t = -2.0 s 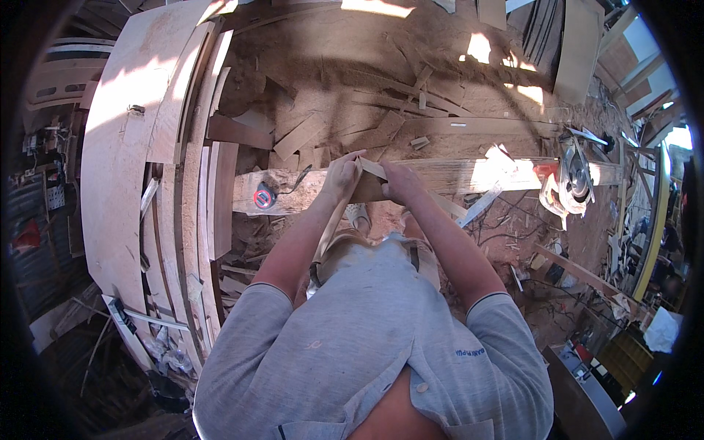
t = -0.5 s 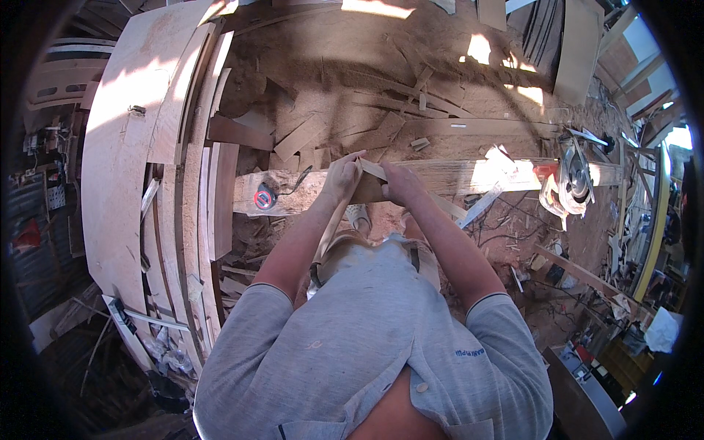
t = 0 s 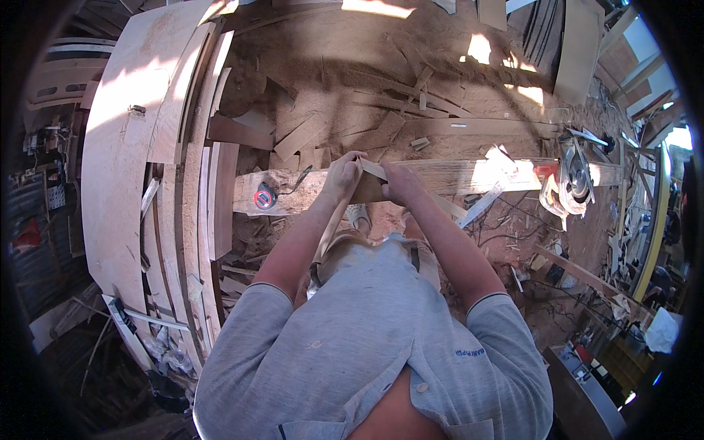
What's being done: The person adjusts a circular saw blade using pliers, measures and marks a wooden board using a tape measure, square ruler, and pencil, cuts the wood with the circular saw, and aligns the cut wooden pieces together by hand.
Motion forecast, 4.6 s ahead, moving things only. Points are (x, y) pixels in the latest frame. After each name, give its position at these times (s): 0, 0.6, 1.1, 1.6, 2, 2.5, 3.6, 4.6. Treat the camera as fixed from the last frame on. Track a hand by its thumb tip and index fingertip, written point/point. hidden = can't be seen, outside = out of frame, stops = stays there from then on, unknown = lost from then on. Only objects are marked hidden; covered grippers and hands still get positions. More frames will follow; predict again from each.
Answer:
short bevel-cut wooden board: (376, 176) (376, 176) (376, 176) (376, 177) (377, 177) (377, 176) (376, 177) (411, 192)

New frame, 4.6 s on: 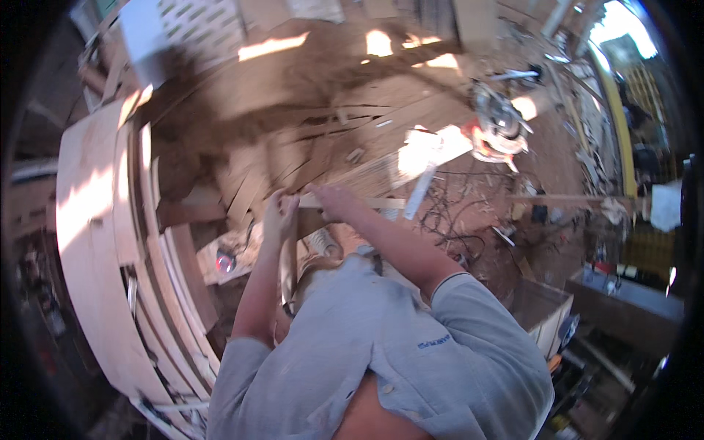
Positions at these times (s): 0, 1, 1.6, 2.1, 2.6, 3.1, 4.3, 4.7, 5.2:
green-handled pliers: hidden hidden hidden (507, 113) (507, 113) (507, 113) (507, 113) (488, 116) (499, 118)
short bevel-cut wooden board: (288, 258) (273, 242) (284, 228) stops
short bevel-cut wooden board: (343, 207) (339, 181) (368, 191) (362, 183) stops
left hand: (297, 201)/(286, 193) (260, 188)/(238, 188) (362, 177)/(339, 159) (513, 155)/(528, 124) (508, 149)/(522, 122) (509, 147)/(522, 122) (516, 141)/(520, 109) (506, 152)/(512, 114) (511, 146)/(507, 110)
right hand: (323, 211)/(313, 190) (357, 203)/(366, 175) (510, 166)/(512, 164) (508, 140)/(503, 137) (501, 140)/(497, 139) (504, 141)/(502, 143) (511, 138)/(506, 136) (485, 138)/(484, 127) (497, 136)/(501, 132)

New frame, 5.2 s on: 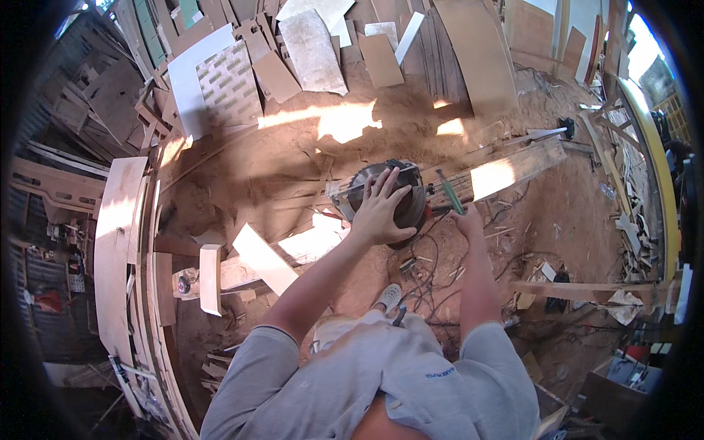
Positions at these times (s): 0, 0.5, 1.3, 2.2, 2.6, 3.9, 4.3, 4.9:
green-handled pliers: (450, 194) (435, 271) (315, 244) (316, 236) (318, 232) (313, 239) (315, 239) (325, 236)
left hand: (413, 232)/(409, 186) (425, 215)/(400, 173) (432, 216)/(411, 181) (431, 208)/(408, 178) (429, 201)/(408, 183) (429, 215)/(410, 182) (430, 218)/(411, 181) (431, 221)/(414, 181)
right hand: (450, 216)/(462, 210) (424, 291)/(422, 288) (308, 282)/(317, 270) (291, 265)/(299, 254) (296, 269)/(303, 257) (305, 260)/(311, 251) stops

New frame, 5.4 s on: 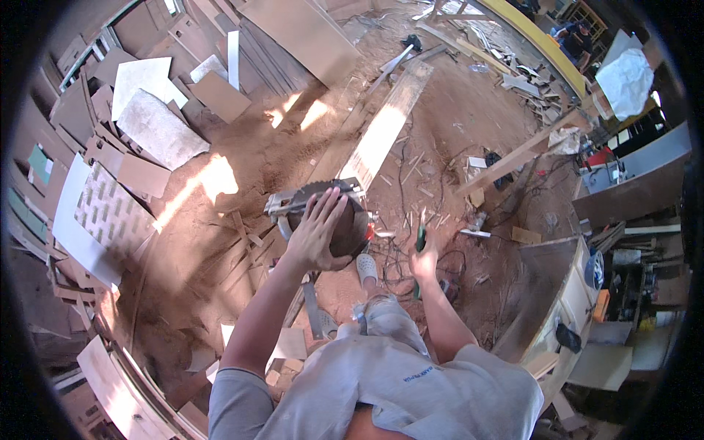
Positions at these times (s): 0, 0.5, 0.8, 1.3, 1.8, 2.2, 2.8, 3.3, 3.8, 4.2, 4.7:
green-handled pliers: (421, 236) (368, 145) (375, 154) stops
left hand: (348, 256)/(343, 195) (359, 253)/(342, 196) (362, 248)/(341, 196) (363, 247)/(343, 193) (363, 247)/(346, 196) (360, 249)/(345, 196) (360, 248)/(345, 195) (363, 246)/(344, 194) (362, 242)/(343, 192) (364, 243)/(344, 192) (371, 234)/(342, 190)
right hand: (413, 245)/(423, 230) (367, 159)/(378, 143) (347, 175)/(346, 190) (343, 179)/(352, 189) (323, 179)/(341, 182) (365, 182)/(367, 182) (366, 196)/(367, 199) (370, 194)/(365, 206) (370, 190)/(365, 204) (368, 189)/(367, 203) (371, 182)/(369, 191)

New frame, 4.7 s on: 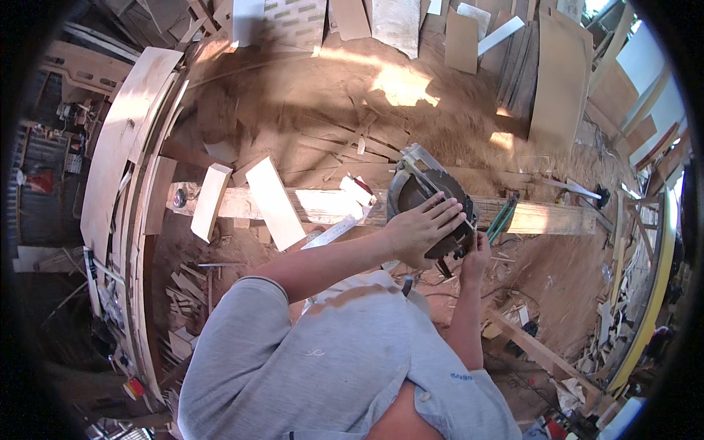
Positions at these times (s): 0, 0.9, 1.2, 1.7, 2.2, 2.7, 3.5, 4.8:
circular saw: (429, 205) (429, 211) (426, 211) (422, 226) (430, 231) (450, 230) (451, 221) (441, 222)
green-handled pliers: (503, 218) (503, 218) (503, 218) (503, 218) (502, 220) (523, 243) (503, 212) (508, 218)
left hand: (433, 260)/(462, 212) (409, 168)/(395, 162) (418, 164)/(397, 169) (456, 200)/(441, 184) (447, 215)/(439, 197) (443, 221)/(434, 201) stops
right hand: (477, 233)/(467, 234) (472, 231)/(462, 230) (466, 239)/(458, 240) (456, 257)/(459, 258) (482, 229)/(487, 235) (508, 251)/(506, 253) (490, 222)/(480, 197) (505, 228)/(501, 205)

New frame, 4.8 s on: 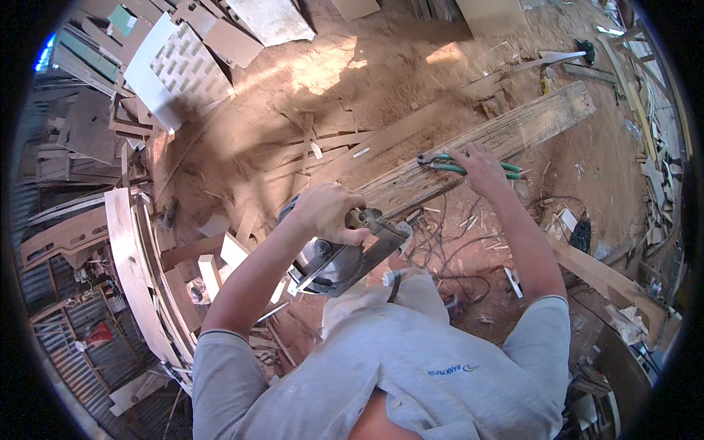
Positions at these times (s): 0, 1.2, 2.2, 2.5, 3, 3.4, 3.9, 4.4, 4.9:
circular saw: (339, 251) (341, 251) (352, 235) (354, 230) (343, 236) (343, 236) (374, 220) (386, 210) (386, 210)
short bevel-cut wooden board: (235, 253) (235, 253) (235, 253) (235, 253) (235, 253) (235, 253) (248, 270) (251, 261) (256, 267)
pencil: hidden hidden (299, 221) (299, 221) (299, 221) (299, 221) (299, 221) (299, 221) (305, 205)
left hand: (360, 235)/(355, 211) (368, 229)/(356, 205) (316, 186)/(322, 191) (281, 268)/(280, 255) (242, 296)/(242, 294) (228, 295)/(218, 292) (264, 276)/(248, 261) (273, 258)/(241, 254) (275, 283)/(255, 255)
right hand: (471, 172)/(452, 150) (390, 201)/(394, 204) (353, 281)/(347, 260) (358, 271)/(354, 245) (337, 283)/(327, 264) (334, 276)/(323, 259) (357, 258)/(361, 238) (316, 283)/(310, 271) (299, 206)/(303, 196)

